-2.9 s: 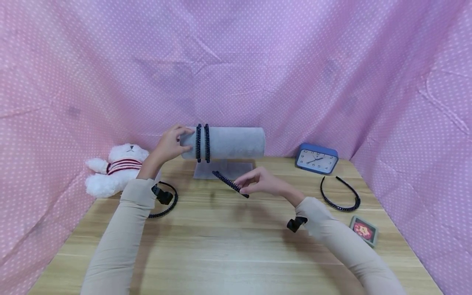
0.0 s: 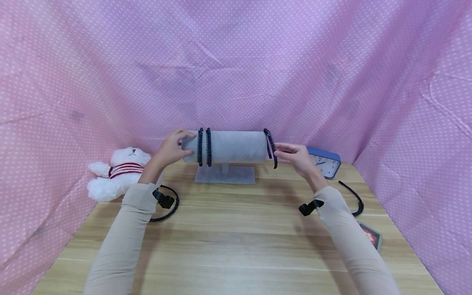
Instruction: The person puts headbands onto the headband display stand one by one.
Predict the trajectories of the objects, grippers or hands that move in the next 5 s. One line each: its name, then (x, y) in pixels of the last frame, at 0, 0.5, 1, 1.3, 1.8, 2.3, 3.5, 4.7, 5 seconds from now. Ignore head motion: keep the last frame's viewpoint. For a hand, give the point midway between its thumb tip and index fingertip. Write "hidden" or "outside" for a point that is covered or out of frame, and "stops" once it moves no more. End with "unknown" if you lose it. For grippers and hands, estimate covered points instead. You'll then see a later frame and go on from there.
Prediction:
black toothed headband: (272, 146) (264, 145) (261, 145) (261, 146) (261, 147) (259, 147) (245, 147) (226, 148) (223, 148)
right hand: (274, 149) (266, 151) (264, 151) (265, 151) (261, 144) (257, 143) (243, 143) (222, 142) (219, 142)

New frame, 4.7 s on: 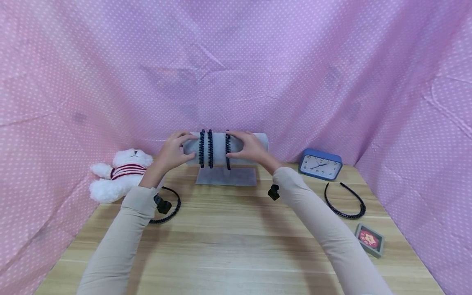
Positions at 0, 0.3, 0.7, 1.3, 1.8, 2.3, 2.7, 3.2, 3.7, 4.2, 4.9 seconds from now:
right hand: (224, 143) (220, 143) (216, 144) (216, 147) (215, 148) (216, 148) (231, 152) (279, 163) (325, 184) (340, 204) (345, 216)

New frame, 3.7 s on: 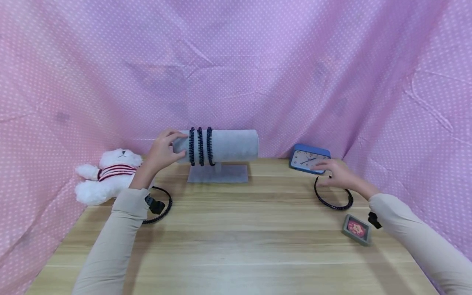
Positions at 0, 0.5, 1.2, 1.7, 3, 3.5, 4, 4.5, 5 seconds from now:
black toothed headband: (334, 205) (334, 205) (333, 206) (325, 201) (314, 175) (296, 172) (282, 161) (276, 151) (272, 147)
right hand: (314, 178) (329, 197) (333, 209) (328, 204) (320, 169) (302, 164) (289, 153) (280, 142) (273, 136)

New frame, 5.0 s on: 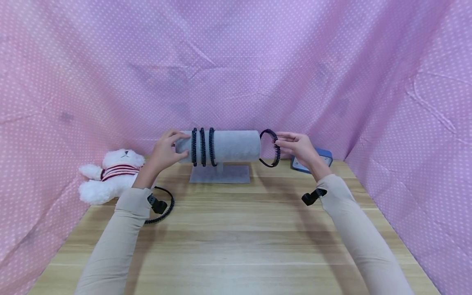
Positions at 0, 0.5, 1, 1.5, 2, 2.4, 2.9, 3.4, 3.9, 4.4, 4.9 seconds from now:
black toothed headband: (275, 147) (268, 145) (262, 145) (260, 145) (260, 145) (258, 145) (256, 145) (253, 145) (246, 145) (244, 145) (239, 146)
right hand: (275, 137) (266, 135) (260, 134) (259, 135) (259, 138) (257, 140) (254, 139) (251, 140) (244, 140) (241, 140) (236, 139)

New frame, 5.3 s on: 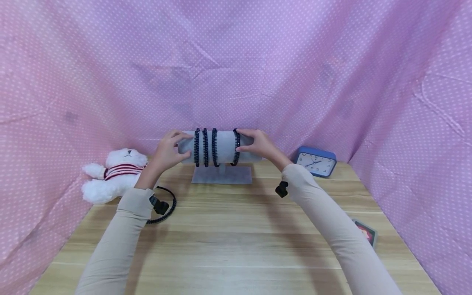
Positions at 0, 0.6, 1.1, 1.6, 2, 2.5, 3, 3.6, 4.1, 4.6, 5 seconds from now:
black toothed headband: (237, 147) (232, 147) (228, 147) (225, 147) stops
right hand: (234, 140) (230, 139) (226, 139) (222, 140) (221, 140) (219, 140) (218, 141) (218, 140) (207, 158) (179, 201) (170, 211)

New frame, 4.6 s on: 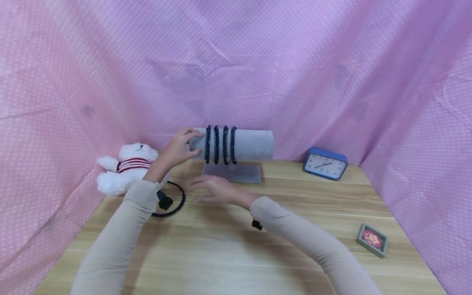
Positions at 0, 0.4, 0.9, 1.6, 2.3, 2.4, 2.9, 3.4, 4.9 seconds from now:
black toothed headband: (173, 210) (173, 210) (173, 211) (189, 214) (202, 212) (206, 210) (227, 188) (245, 178) (292, 155)
right hand: (189, 197) (181, 207) (182, 211) (197, 217) (211, 213) (214, 211) (235, 190) (252, 179) (301, 155)

